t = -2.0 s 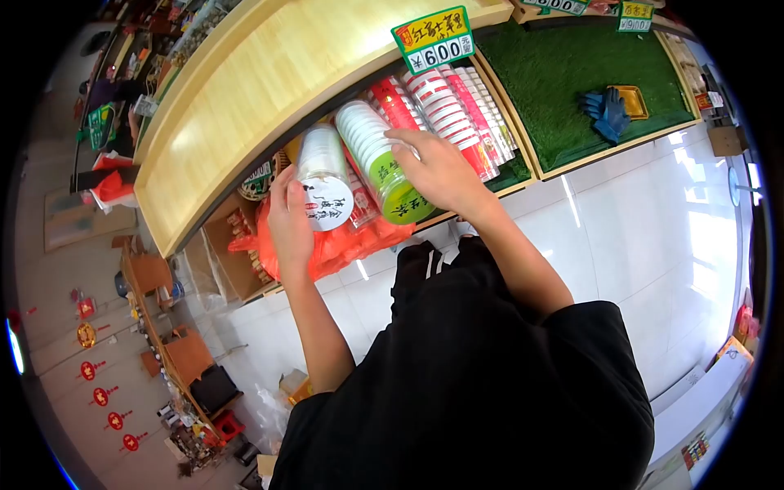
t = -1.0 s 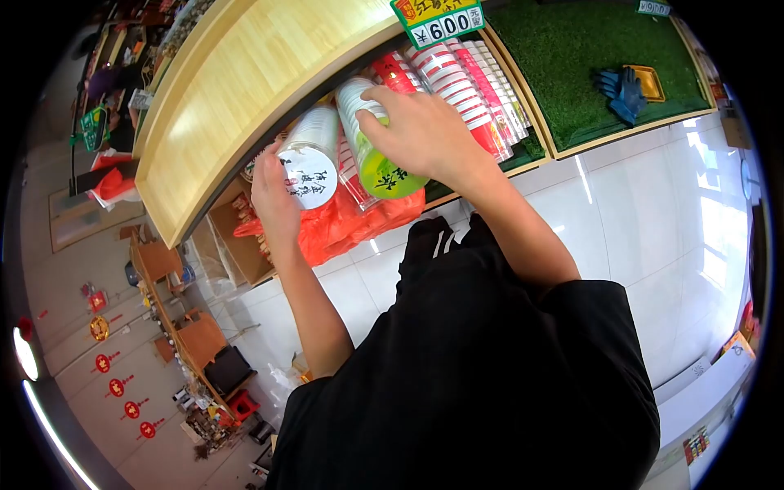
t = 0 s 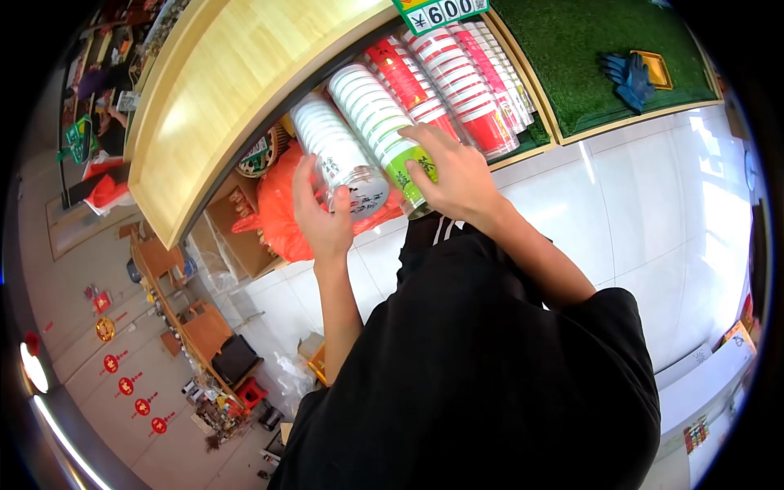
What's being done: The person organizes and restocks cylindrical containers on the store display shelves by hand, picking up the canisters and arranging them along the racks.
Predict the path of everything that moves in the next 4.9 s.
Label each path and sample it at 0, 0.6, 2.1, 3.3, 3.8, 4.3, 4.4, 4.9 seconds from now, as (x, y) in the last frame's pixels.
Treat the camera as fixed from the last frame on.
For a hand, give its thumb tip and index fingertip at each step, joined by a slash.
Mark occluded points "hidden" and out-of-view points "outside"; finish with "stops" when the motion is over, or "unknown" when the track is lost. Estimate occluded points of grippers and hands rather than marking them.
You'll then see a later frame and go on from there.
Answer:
clear canister with white cups: (338, 153) (344, 148) (324, 131) stops
left hand: (344, 184)/(311, 159) (383, 192)/(339, 158) (371, 202)/(339, 152) (430, 186)/(388, 127) (380, 173)/(348, 121) (400, 192)/(359, 141) (392, 186)/(343, 137) (406, 191)/(361, 141)
right hand: (414, 163)/(411, 132) (440, 156)/(435, 130) (421, 135)/(400, 142) (446, 115)/(418, 123) (415, 124)/(400, 109) (411, 179)/(403, 120) (406, 181)/(402, 115) (418, 196)/(408, 119)

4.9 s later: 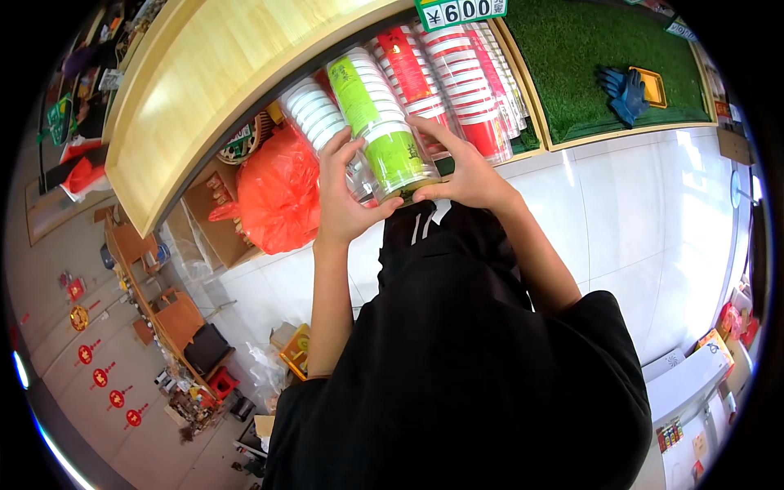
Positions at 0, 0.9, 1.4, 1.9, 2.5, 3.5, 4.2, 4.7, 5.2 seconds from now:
clear canister with green label: (380, 122) (378, 91) (376, 88) (376, 87) (375, 94) (389, 127) (409, 201) (390, 108) hidden
left hand: (403, 192)/(361, 136) (403, 154)/(376, 110) (418, 126)/(373, 81) (415, 131)/(372, 88) (411, 157)/(396, 120) (416, 232)/(407, 192) (430, 296)/(406, 265) (456, 257)/(426, 215) unknown
right hand: (417, 199)/(412, 118) (463, 107)/(463, 74) (495, 117)/(511, 88) (422, 137)/(424, 107) (413, 130)/(410, 109) (423, 196)/(439, 158) (440, 293)/(459, 258) (463, 261)/(495, 223) unknown

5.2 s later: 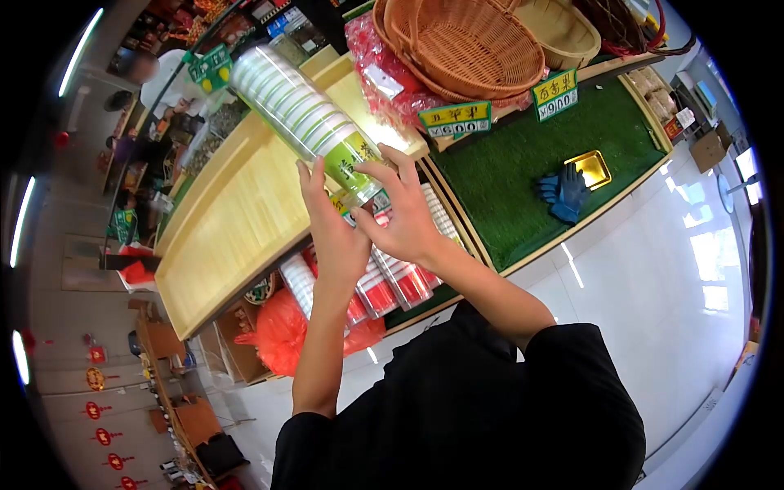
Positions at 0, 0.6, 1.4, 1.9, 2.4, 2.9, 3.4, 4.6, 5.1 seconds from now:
clear canister with green label: (312, 126) (348, 121) (358, 102) (364, 109) (366, 116) stops
clear canister with white cups: (301, 284) (301, 284) (301, 284) (301, 284) (301, 284) (310, 299) (303, 301) (265, 281) (265, 131)
left hand: (367, 201)/(320, 158) (371, 166)/(348, 132) (377, 147)/(364, 112) (381, 159)/(380, 132) (292, 275)/(288, 264) (308, 314)/(300, 311) (302, 311)/(297, 300) (281, 336)/(252, 293) (269, 194)/(239, 157)
right hand: (360, 211)/(364, 168) (375, 164)/(365, 150) (386, 160)/(376, 126) (392, 234)/(369, 195) (361, 309)/(322, 271) (246, 354)/(211, 338) (325, 337)/(304, 303) (287, 342)/(251, 320) (292, 210)/(254, 165)

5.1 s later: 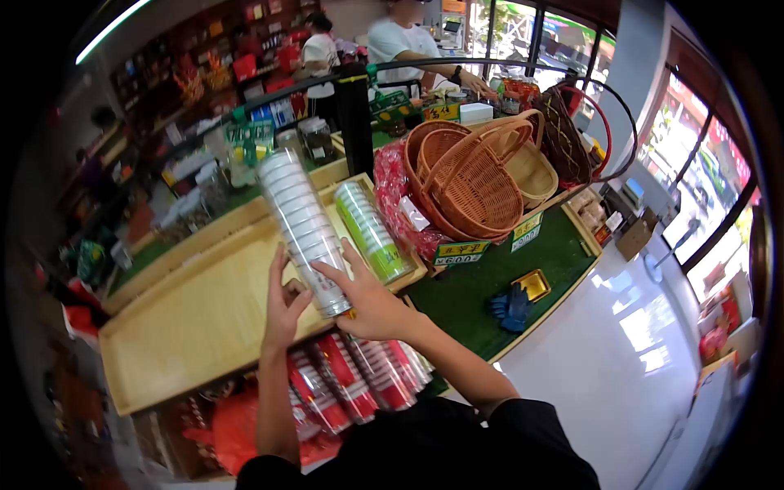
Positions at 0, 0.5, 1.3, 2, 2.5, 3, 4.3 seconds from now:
clear canister with white cups: (305, 230) (346, 227) (336, 237) (339, 244) stops
left hand: (311, 293)/(280, 247) (340, 265)/(325, 238) (332, 272)/(323, 256) (336, 290)/(333, 279) (279, 398)/(273, 391) (296, 412)/(272, 409) (341, 381)/(333, 372)
right hand: (339, 313)/(318, 262) (350, 272)/(347, 244) (355, 278)/(349, 265) (361, 271)/(354, 260) (332, 333)/(321, 330) (302, 406)/(289, 394) (339, 377)/(334, 355)

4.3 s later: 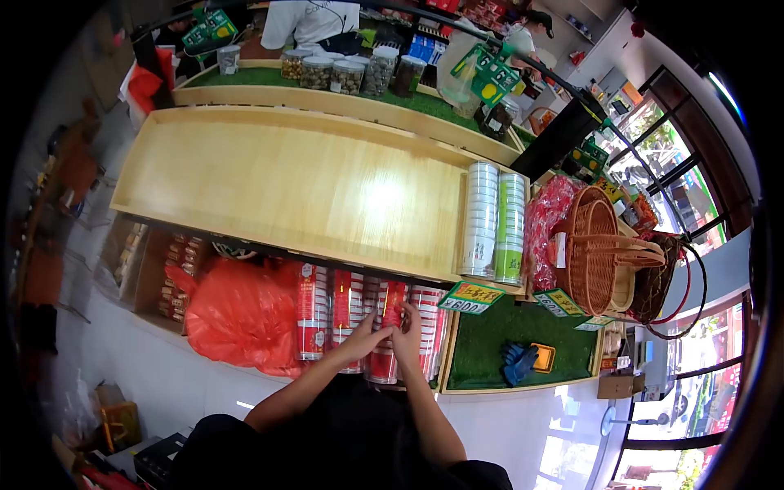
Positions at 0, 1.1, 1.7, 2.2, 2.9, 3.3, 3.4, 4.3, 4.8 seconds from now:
clear canister with red and white cups: (424, 328) (431, 342) (484, 364) (523, 359) (530, 299) (490, 243) (472, 229) (446, 207) (452, 210)
left hand: (389, 330)/(377, 314) (429, 361)/(425, 338) (474, 398)/(487, 366) (504, 406)/(517, 366) (531, 390)/(490, 305) (481, 330)/(459, 238) (466, 304)/(442, 221) (435, 267)/(431, 216) (432, 271)/(441, 225)
right hand: (389, 326)/(400, 303) (449, 358)/(440, 345) (489, 378)/(476, 375) (526, 404)/(516, 388) (511, 385)/(540, 364) (498, 332)/(525, 296) (486, 311)/(504, 269) (484, 294)/(485, 282) (462, 358)/(470, 337)

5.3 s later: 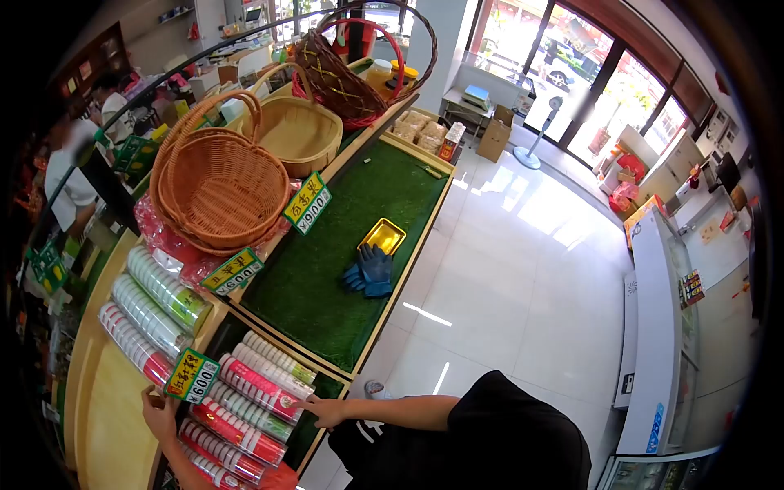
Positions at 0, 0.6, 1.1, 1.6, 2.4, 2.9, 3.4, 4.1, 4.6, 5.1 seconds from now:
clear canister with red cups and long red label: (238, 431) (238, 431) (238, 431) (238, 431) (235, 431) (267, 442) (312, 484) outside outside outside
left hand: (166, 394)/(154, 388) (174, 425)/(156, 413) (180, 425)/(159, 409) (188, 436)/(165, 422) (244, 437)/(222, 442) (263, 454)/(260, 448) outside/(299, 487) outside outside outside
right hand: (318, 421)/(289, 401) (324, 427)/(304, 398) (307, 415)/(299, 392) (312, 404)/(302, 390) (259, 418)/(254, 412) (277, 426)/(273, 418) (330, 471)/(325, 473) outside outside outside

